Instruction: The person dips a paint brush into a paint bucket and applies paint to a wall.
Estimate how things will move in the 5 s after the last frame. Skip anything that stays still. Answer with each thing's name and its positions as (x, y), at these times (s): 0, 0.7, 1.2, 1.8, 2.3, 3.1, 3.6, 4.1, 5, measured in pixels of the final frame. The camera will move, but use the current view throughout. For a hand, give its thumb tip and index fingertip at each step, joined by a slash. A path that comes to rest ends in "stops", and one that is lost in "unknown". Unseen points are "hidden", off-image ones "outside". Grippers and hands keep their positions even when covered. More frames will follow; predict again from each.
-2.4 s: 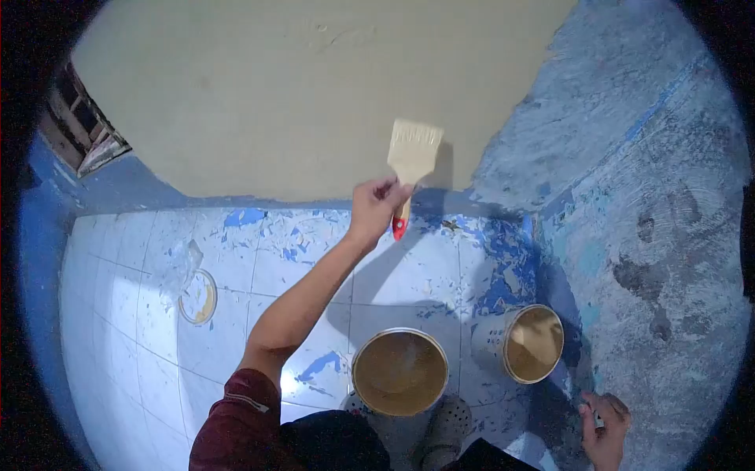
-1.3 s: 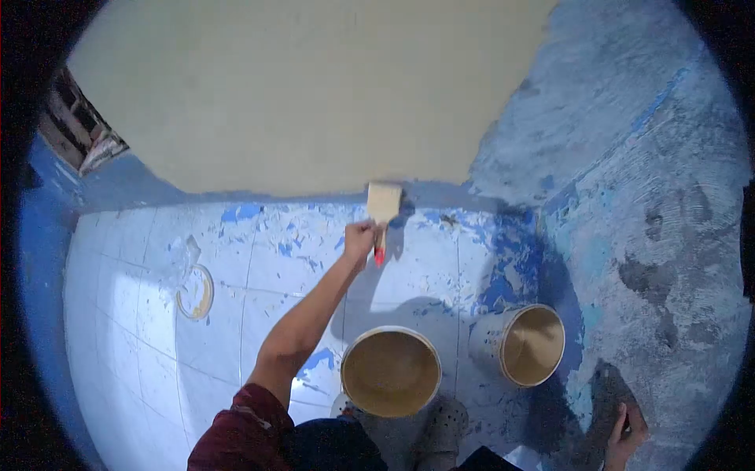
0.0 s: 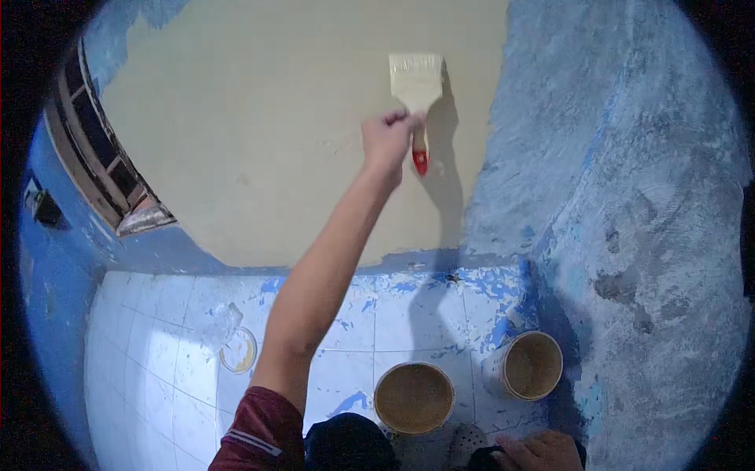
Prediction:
wide paint brush with red-tipped handle: (418, 104) (415, 282) (450, 73) (457, 99) (432, 257) (483, 20) (477, 86) (459, 191) (411, 367)
left hand: (422, 114)/(420, 123) (412, 288)/(411, 296) (453, 87)/(446, 101) (460, 111)/(454, 122) (432, 266)/(426, 273) (491, 38)/(482, 41) (479, 96)/(476, 104) unknown
right hand: (500, 459)/(507, 448) (527, 447)/(531, 439) (497, 454)/(502, 448) (492, 460)/(493, 443) (526, 441)/(531, 429) outside/(501, 460) outside/(508, 466) unknown

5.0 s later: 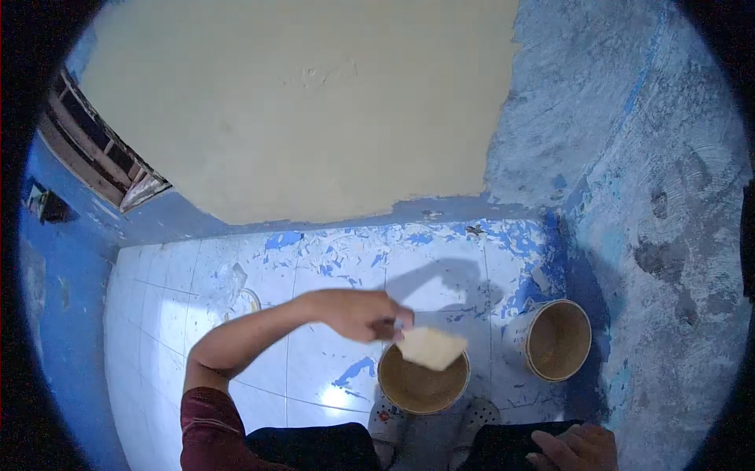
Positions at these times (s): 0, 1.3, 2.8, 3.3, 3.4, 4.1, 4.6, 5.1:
wide paint brush with red-tipped handle: (416, 343) (427, 374) (429, 367) (431, 367) (431, 367) (426, 369) (401, 371) (385, 379)
left hand: (397, 338)/(404, 333) (405, 384)/(408, 376) (409, 381)/(415, 375) (411, 380)/(416, 375) (409, 379)/(415, 374) (406, 381)/(407, 379) (376, 375)/(379, 367) (364, 378)/(369, 372)
right hand: (534, 455)/(541, 434) outside/(562, 460) outside/(547, 461) outside/(546, 455) outside/(546, 453) outside/(544, 453) (532, 466)/(545, 449) (527, 461)/(542, 432)

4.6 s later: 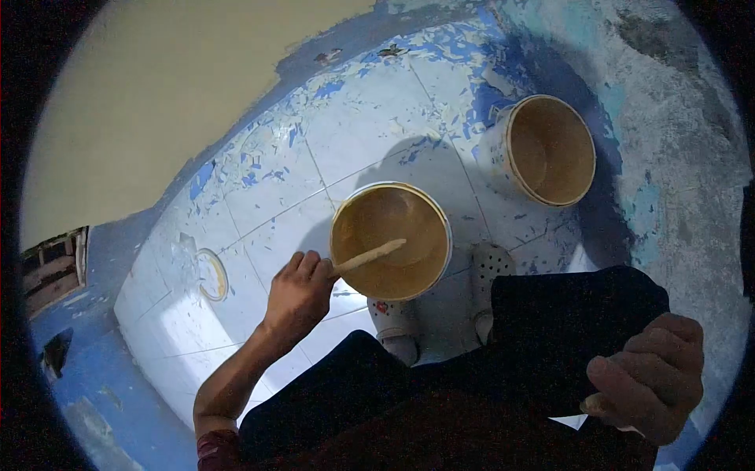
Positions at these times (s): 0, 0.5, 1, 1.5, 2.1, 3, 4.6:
wide paint brush with red-tipped handle: (359, 259) (351, 272) (355, 274) (357, 273) (345, 249) hidden hidden
left hand: (331, 277)/(327, 267) (328, 282)/(328, 274) (329, 292)/(330, 279) (339, 291)/(333, 282) (327, 267)/(312, 254) unknown
right hand: (578, 408)/(598, 379) (569, 398)/(586, 339) (571, 404)/(597, 347) (574, 424)/(585, 401) (610, 427)/(640, 434) unknown

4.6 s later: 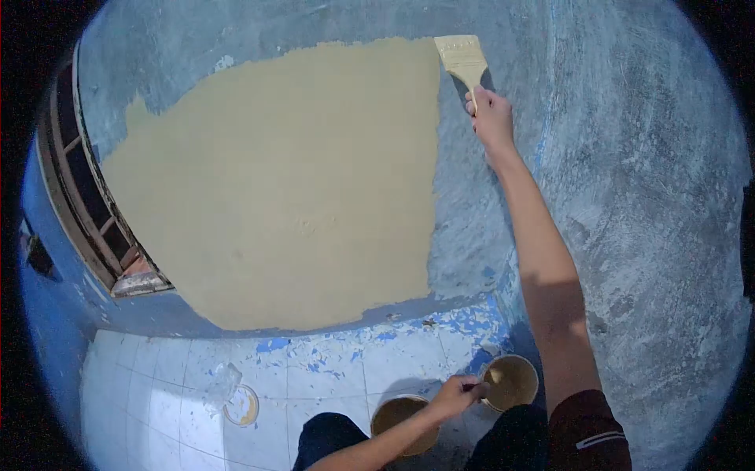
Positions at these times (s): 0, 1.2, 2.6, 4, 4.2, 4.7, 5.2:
wide paint brush with red-tipped handle: (468, 73) (463, 74) (458, 83) (466, 77) (466, 91) (490, 72) (463, 66)
right hand: (475, 86)/(466, 99) (470, 86)/(459, 98) (465, 96)/(454, 108) (473, 91)/(462, 105) (473, 105)/(463, 118) (501, 109)/(503, 84) (474, 95)/(475, 74)

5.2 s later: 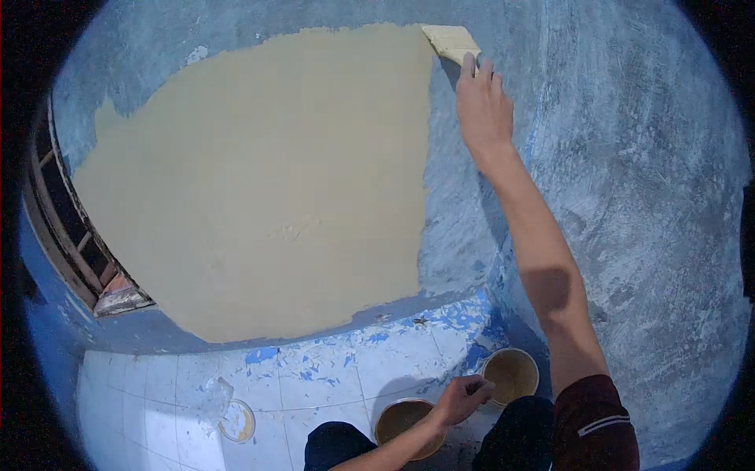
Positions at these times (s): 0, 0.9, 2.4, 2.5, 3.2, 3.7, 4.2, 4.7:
wide paint brush with red-tipped handle: (461, 53) (464, 56) (462, 41) (461, 41) (456, 97) (450, 158) (475, 83) (422, 51)
right hand: (473, 84)/(474, 62) (476, 84)/(482, 73) (471, 67)/(476, 56) (468, 67)/(476, 57) (467, 127)/(473, 115) (461, 192)/(463, 170) (487, 121)/(490, 101) (433, 81)/(440, 73)

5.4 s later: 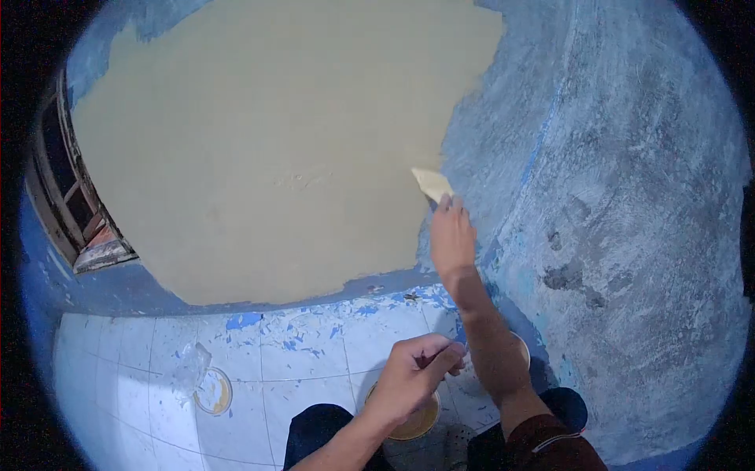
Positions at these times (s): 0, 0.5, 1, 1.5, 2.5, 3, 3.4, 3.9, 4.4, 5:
wide paint brush with red-tipped handle: (439, 191) (441, 43) (420, 24) (410, 78) (418, 34) (387, 53) (375, 188) (389, 301) (480, 152) (476, 46)
left hand: (460, 350)/(463, 361) (445, 338)/(454, 345) (447, 333)/(454, 339) (443, 330)/(450, 336) (440, 328)/(448, 336) (431, 325)/(440, 331) (433, 326)/(440, 338) (434, 327)/(441, 338) (437, 331)/(444, 338) (448, 327)/(456, 333)
right hand: (448, 216)/(451, 194) (452, 69)/(444, 84) (423, 38)/(412, 48) (410, 97)/(399, 104) (417, 57)/(405, 76) (387, 70)/(377, 83) (376, 203)/(373, 216) (392, 302)/(390, 311) (480, 172)/(467, 180) (480, 58)/(466, 64)

